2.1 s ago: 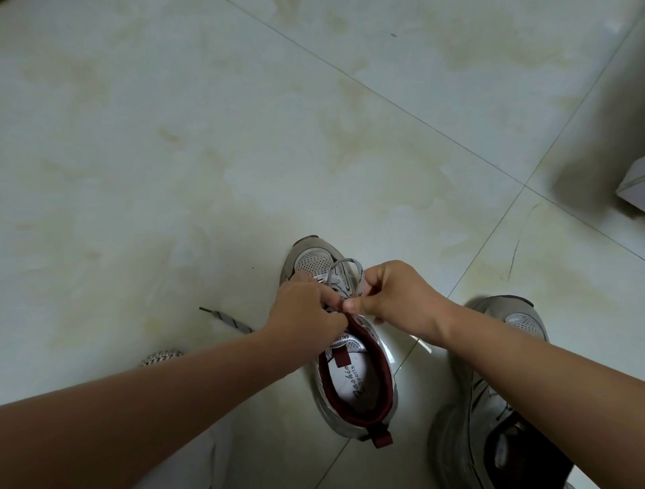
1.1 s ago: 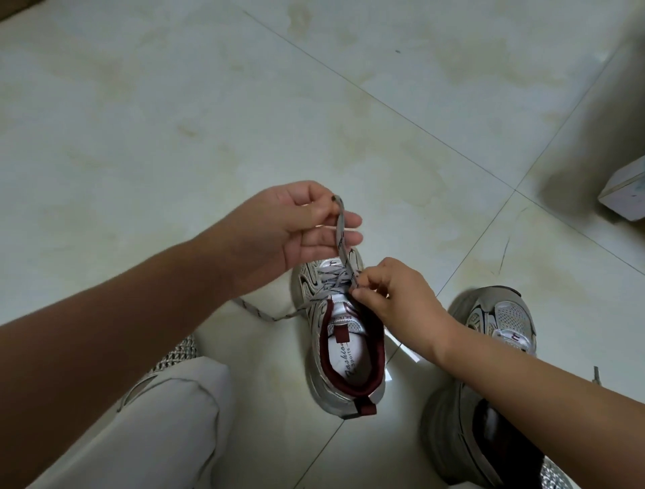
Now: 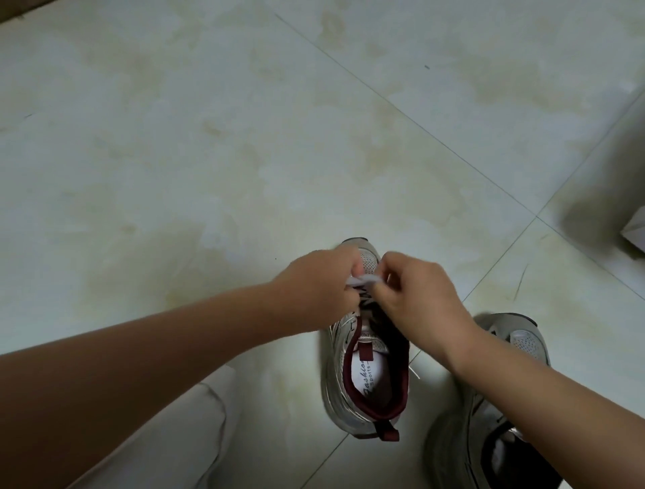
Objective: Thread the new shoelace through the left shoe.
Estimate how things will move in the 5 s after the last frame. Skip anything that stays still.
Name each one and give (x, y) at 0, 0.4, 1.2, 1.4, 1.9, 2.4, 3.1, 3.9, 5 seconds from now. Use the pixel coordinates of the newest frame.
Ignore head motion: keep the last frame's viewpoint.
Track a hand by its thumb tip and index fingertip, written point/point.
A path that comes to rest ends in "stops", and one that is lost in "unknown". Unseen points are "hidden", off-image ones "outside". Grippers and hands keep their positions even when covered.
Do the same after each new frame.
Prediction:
silver sneaker with red lining: (365, 338) (366, 338) (364, 339) (363, 338) (362, 337) (362, 338) (370, 340) (382, 339) (379, 333)
gray patterned shoelace: (365, 284) (366, 289) (356, 302) (356, 304) (356, 303) (360, 301) (379, 298) (410, 295) (394, 297)
left hand: (357, 279)/(361, 276) (335, 284)/(337, 302) (331, 305)/(339, 296) (338, 316)/(348, 306) (330, 316)/(344, 310) (354, 300)/(359, 300) (359, 321)/(345, 318) (354, 317)/(365, 313) (323, 248)/(317, 242)
right hand: (363, 274)/(373, 287) (373, 255)/(404, 265) (362, 323)/(367, 332) (363, 321)/(363, 330) (364, 319)/(361, 329) (357, 311)/(358, 324) (408, 288)/(404, 297) (437, 253)/(458, 285) (458, 289)/(440, 278)

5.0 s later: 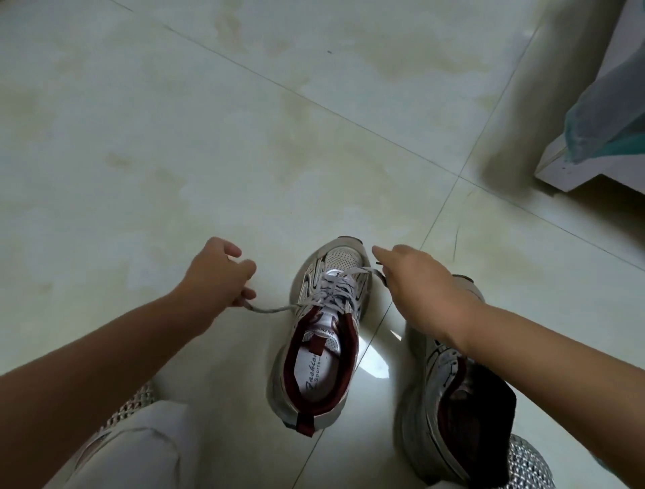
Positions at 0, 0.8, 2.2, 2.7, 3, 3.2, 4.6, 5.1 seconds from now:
gray patterned shoelace: (331, 290) (340, 295) (334, 296) (330, 294) (322, 302) (314, 305) (325, 298) (330, 303)
left hand: (250, 259)/(243, 254) (358, 329)/(338, 343) (331, 331)/(331, 318) (324, 312)/(319, 315) (314, 297)/(296, 301) (290, 242)/(277, 252) (307, 320)/(298, 310) (311, 326)/(306, 304)
right hand: (387, 268)/(371, 261) (360, 315)/(354, 320) (341, 324)/(349, 325) (323, 327)/(335, 310) (338, 330)/(351, 294) (343, 332)/(346, 312) (359, 293)/(354, 282) (349, 305)/(351, 310)

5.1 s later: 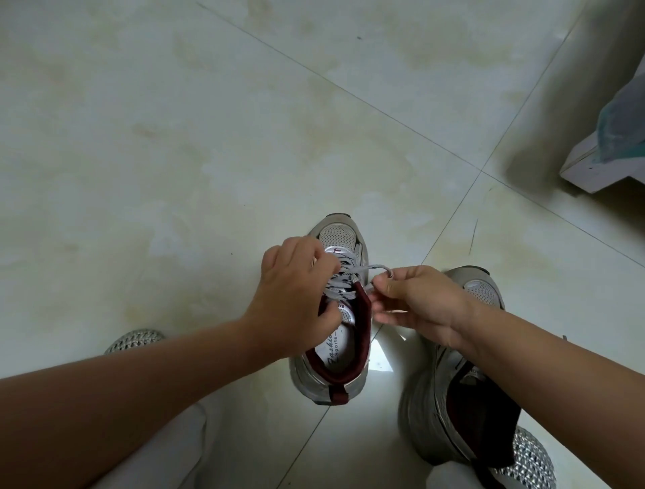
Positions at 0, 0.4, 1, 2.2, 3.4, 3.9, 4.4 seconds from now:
gray patterned shoelace: (348, 280) (356, 273) (341, 277) (330, 257) (326, 266) (329, 272) (348, 265)
left hand: (329, 300)/(324, 280) (350, 287)/(339, 297) (361, 267)/(352, 273) (299, 252)/(289, 271) (314, 279)/(310, 283) (324, 285)/(316, 281) (315, 286)/(319, 285)
right hand: (366, 284)/(369, 288) (381, 257)/(389, 283) (367, 291)/(347, 278) (343, 229)/(348, 246) (321, 295)/(323, 296) (349, 269)/(348, 280) (378, 205)/(379, 210)

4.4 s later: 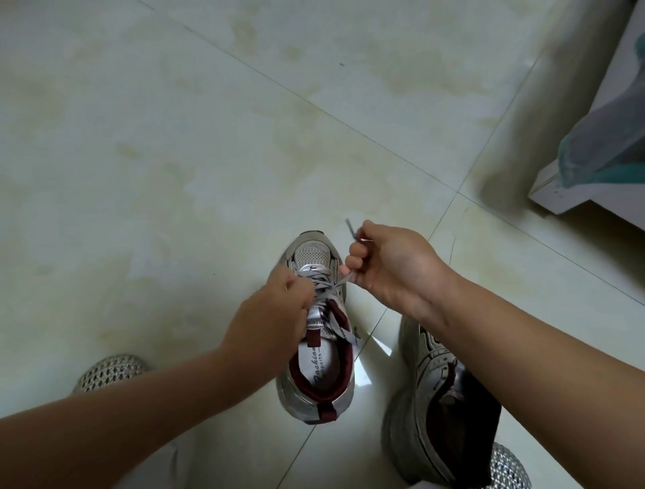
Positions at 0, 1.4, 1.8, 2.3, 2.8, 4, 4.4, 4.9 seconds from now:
gray patterned shoelace: (329, 288) (327, 282) (325, 285) (322, 285) (323, 285) (313, 292) (301, 292) (296, 289)
left hand: (297, 309)/(301, 308) (355, 324)/(331, 324) (347, 315)/(334, 310) (340, 316)/(332, 317) (336, 326)/(332, 320) (301, 297)/(305, 290) (290, 299)/(286, 301) (284, 308)/(268, 312)
right hand: (358, 229)/(358, 235) (361, 318)/(360, 317) (363, 309)/(364, 325) (343, 301)/(341, 308) (345, 306)/(343, 323) (324, 296)/(336, 310) (317, 300)/(312, 295) (304, 276)/(303, 284)

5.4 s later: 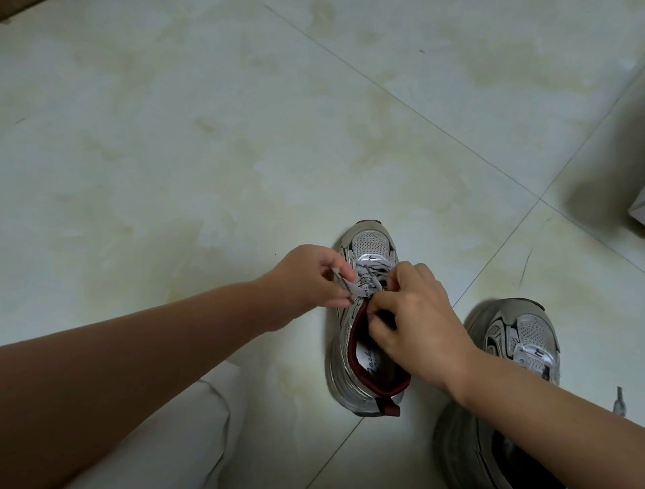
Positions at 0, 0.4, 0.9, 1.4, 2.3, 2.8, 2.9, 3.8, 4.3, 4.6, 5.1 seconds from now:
gray patterned shoelace: (363, 280) (365, 281) (365, 282) (364, 283) (365, 283) (383, 288) (382, 291) (375, 294) (370, 299) (371, 301) (373, 293)
left hand: (343, 296)/(354, 285) (354, 300)/(354, 287) (344, 295)/(360, 296) (358, 295)/(357, 295) (365, 308)/(362, 305) (353, 302)/(352, 296) (356, 305)/(353, 298) (362, 258)/(356, 267) (369, 266)/(369, 269) (357, 262)/(354, 262) (365, 262)/(353, 276)
right hand: (373, 321)/(375, 326) (363, 314)/(364, 320) (358, 306)/(359, 314) (363, 302)/(361, 312) (361, 312)/(361, 317) (445, 271)/(451, 287) (443, 295)/(455, 314) (384, 259)/(387, 260) (374, 267)/(366, 272) (381, 269)/(385, 278) (372, 262)/(382, 276)

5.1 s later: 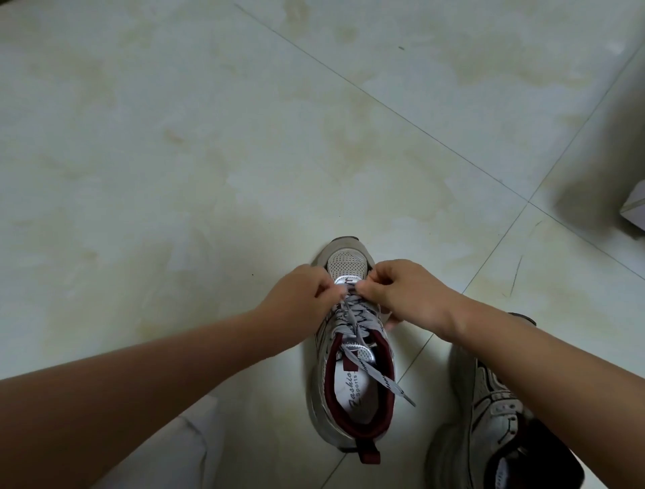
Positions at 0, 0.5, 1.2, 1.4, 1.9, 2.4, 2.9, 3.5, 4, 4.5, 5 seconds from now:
left hand: (344, 285)/(331, 301) (343, 297)/(340, 301) (330, 297)/(328, 311) (327, 300)/(330, 310) (323, 287)/(326, 296) (338, 301)/(339, 301) (337, 295)/(335, 311) (340, 316)/(324, 319) (328, 295)/(325, 302) (337, 296)/(332, 312) (336, 313)/(328, 321)
right hand: (351, 285)/(362, 300) (361, 289)/(371, 295) (387, 304)/(386, 311) (367, 294)/(372, 306) (361, 293)/(366, 293) (358, 304)/(358, 308) (357, 313)/(362, 322) (362, 313)/(365, 328) (346, 308)/(360, 322) (361, 312)/(365, 325) (352, 309)/(359, 319)

